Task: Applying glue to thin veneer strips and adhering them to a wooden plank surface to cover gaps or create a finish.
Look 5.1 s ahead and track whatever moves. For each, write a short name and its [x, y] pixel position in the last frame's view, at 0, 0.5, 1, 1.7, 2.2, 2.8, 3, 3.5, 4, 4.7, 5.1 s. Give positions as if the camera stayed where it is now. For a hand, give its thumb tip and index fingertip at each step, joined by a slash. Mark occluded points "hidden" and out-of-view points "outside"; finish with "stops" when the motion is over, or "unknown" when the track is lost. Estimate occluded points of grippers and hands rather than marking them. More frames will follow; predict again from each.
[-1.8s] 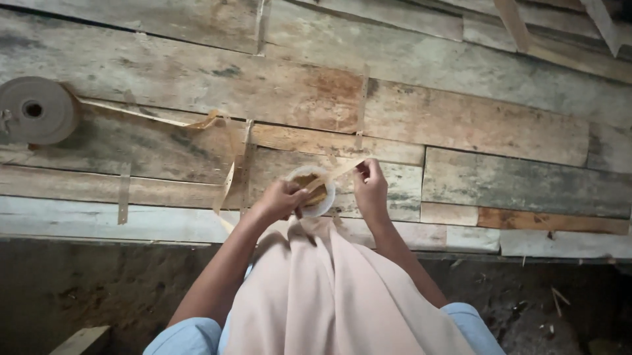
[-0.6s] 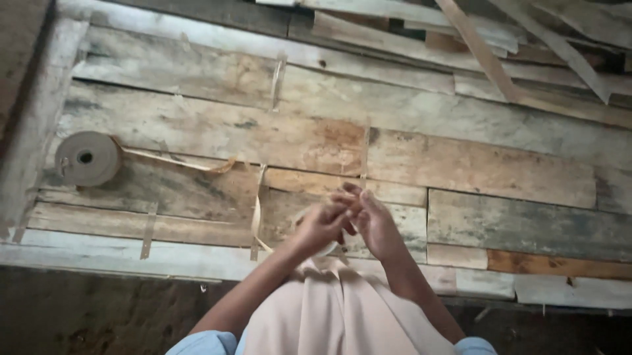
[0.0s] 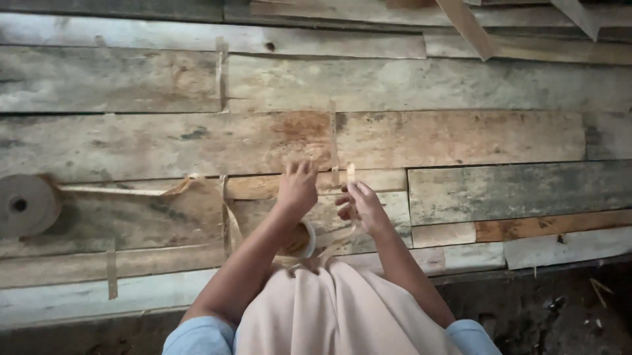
long perforated tan veneer tape strip: [233, 222] [233, 206] [233, 207] [235, 207] [234, 210] [235, 211] [236, 211] [243, 203] stops
left hand: [311, 186]/[316, 169] [326, 173]/[345, 147] [330, 171]/[346, 151] [338, 165]/[345, 150] [342, 170]/[346, 151] [342, 176]/[346, 149] [343, 177]/[347, 149] [340, 170]/[349, 146] [330, 168]/[342, 144] [330, 167]/[345, 146] [330, 162]/[343, 143]
right hand: [348, 182]/[344, 188] [337, 161]/[331, 166] [340, 162]/[334, 168] [335, 178]/[334, 190] [343, 183]/[343, 195] [340, 183]/[343, 190] [342, 183]/[344, 188] [354, 158]/[358, 165] [350, 150]/[359, 155] [343, 169]/[359, 136] [365, 173]/[367, 163]

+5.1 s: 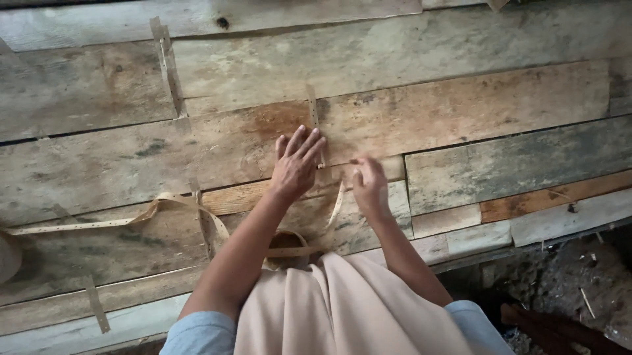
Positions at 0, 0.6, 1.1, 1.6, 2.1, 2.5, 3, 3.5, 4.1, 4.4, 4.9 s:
right hand: [355, 170]/[357, 158] [330, 149]/[343, 119] [325, 147]/[346, 108] [331, 184]/[341, 136] [326, 147]/[346, 104] [329, 173]/[345, 133] [324, 142]/[348, 101] [330, 169]/[343, 124] [322, 141]/[343, 100] [327, 152]/[346, 114] [325, 180]/[343, 136]

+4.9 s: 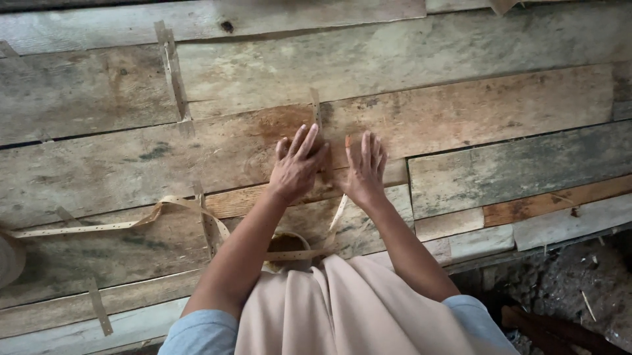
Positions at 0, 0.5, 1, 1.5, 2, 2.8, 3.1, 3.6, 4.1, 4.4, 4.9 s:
long perforated tan veneer tape strip: [221, 227] [220, 231] [246, 242] [237, 276] [307, 265] [253, 327] [236, 338] [233, 337] [257, 325] [269, 264] [269, 286]
left hand: [315, 166]/[328, 149] [306, 169]/[317, 155] [336, 237]/[332, 212] [319, 251]/[325, 234] [288, 281]/[293, 266] [241, 311]/[240, 291] [238, 311]/[240, 310] [245, 307]/[245, 303] [249, 307]/[250, 311] [253, 288]/[255, 294] [264, 316]/[263, 294]
right hand: [328, 185]/[346, 141] [346, 189]/[362, 180] [352, 212]/[363, 191] [373, 206]/[384, 195] [370, 225]/[375, 215] [359, 248]/[369, 240] [364, 234]/[375, 228] [374, 220]/[387, 215] [415, 178]/[411, 183] [365, 200]/[373, 195] [283, 271]/[281, 266]

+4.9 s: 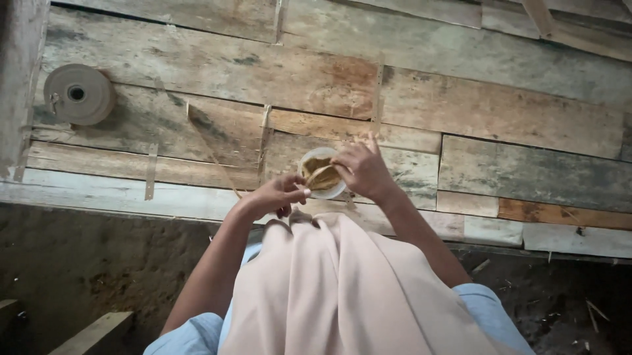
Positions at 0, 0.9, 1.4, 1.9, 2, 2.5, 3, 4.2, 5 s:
long perforated tan veneer tape strip: [318, 175] [341, 160] [344, 158] [347, 160] [347, 161] [329, 152] [303, 180] [273, 203] [247, 178]
left hand: [309, 195]/[307, 186] [301, 180]/[301, 173] [303, 184]/[301, 176] [302, 193]/[299, 188] [303, 190]/[300, 188] [299, 184]/[297, 184] [303, 182]/[299, 191] [220, 231]/[219, 240] [193, 177]/[199, 192]
right hand: [333, 166]/[332, 162] [403, 134]/[400, 129] [407, 133]/[404, 127] [408, 133]/[403, 130] [410, 129]/[404, 122] [352, 152]/[349, 138] [301, 199]/[303, 174] [301, 198]/[307, 169] [304, 191]/[305, 191]

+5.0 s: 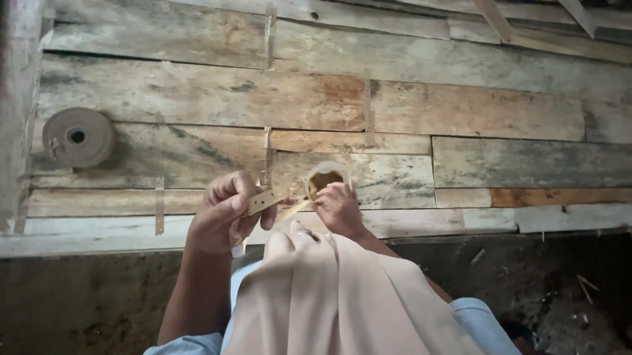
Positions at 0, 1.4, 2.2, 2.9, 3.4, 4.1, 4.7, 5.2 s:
long perforated tan veneer tape strip: [269, 198] [490, 196] [508, 194] [507, 153] [456, 164] [456, 153] [441, 153] [476, 130]
left hand: [241, 202]/[244, 215] [433, 183]/[426, 182] [556, 161]/[551, 157] [519, 100]/[510, 99] [454, 116]/[450, 115] [443, 120]/[441, 117] [436, 117]/[432, 116] [506, 63]/[496, 73]
right hand: [316, 205]/[317, 205] [622, 162]/outside [518, 176]/[531, 162] [501, 198]/[495, 199] [454, 200]/[458, 206] [452, 158]/[449, 152] [437, 149]/[434, 139] [481, 166]/[476, 161]

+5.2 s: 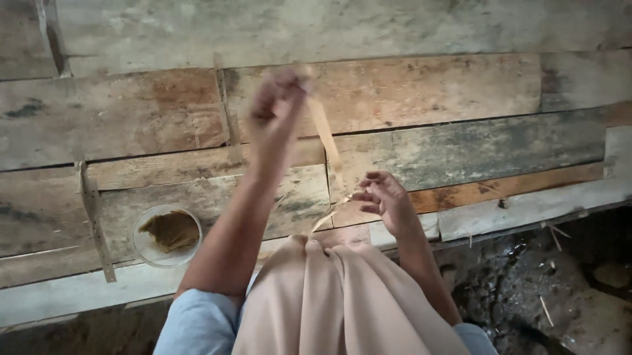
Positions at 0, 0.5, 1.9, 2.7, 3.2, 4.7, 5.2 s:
long perforated tan veneer tape strip: [333, 158] [362, 165] [341, 193] [335, 188] [333, 187] [331, 193] [332, 196]
left hand: [311, 80]/[299, 100] [320, 122]/[320, 111] [340, 131]/[337, 128] [325, 126]/[322, 122] [323, 127]/[316, 119] [331, 149]/[333, 128] [328, 161]/[333, 130]
right hand: [373, 184]/[369, 176] [411, 201]/[408, 191] [343, 245]/[343, 250] [337, 235]/[337, 233] [338, 233]/[338, 231] [328, 232]/[330, 234] [332, 234]/[331, 236]

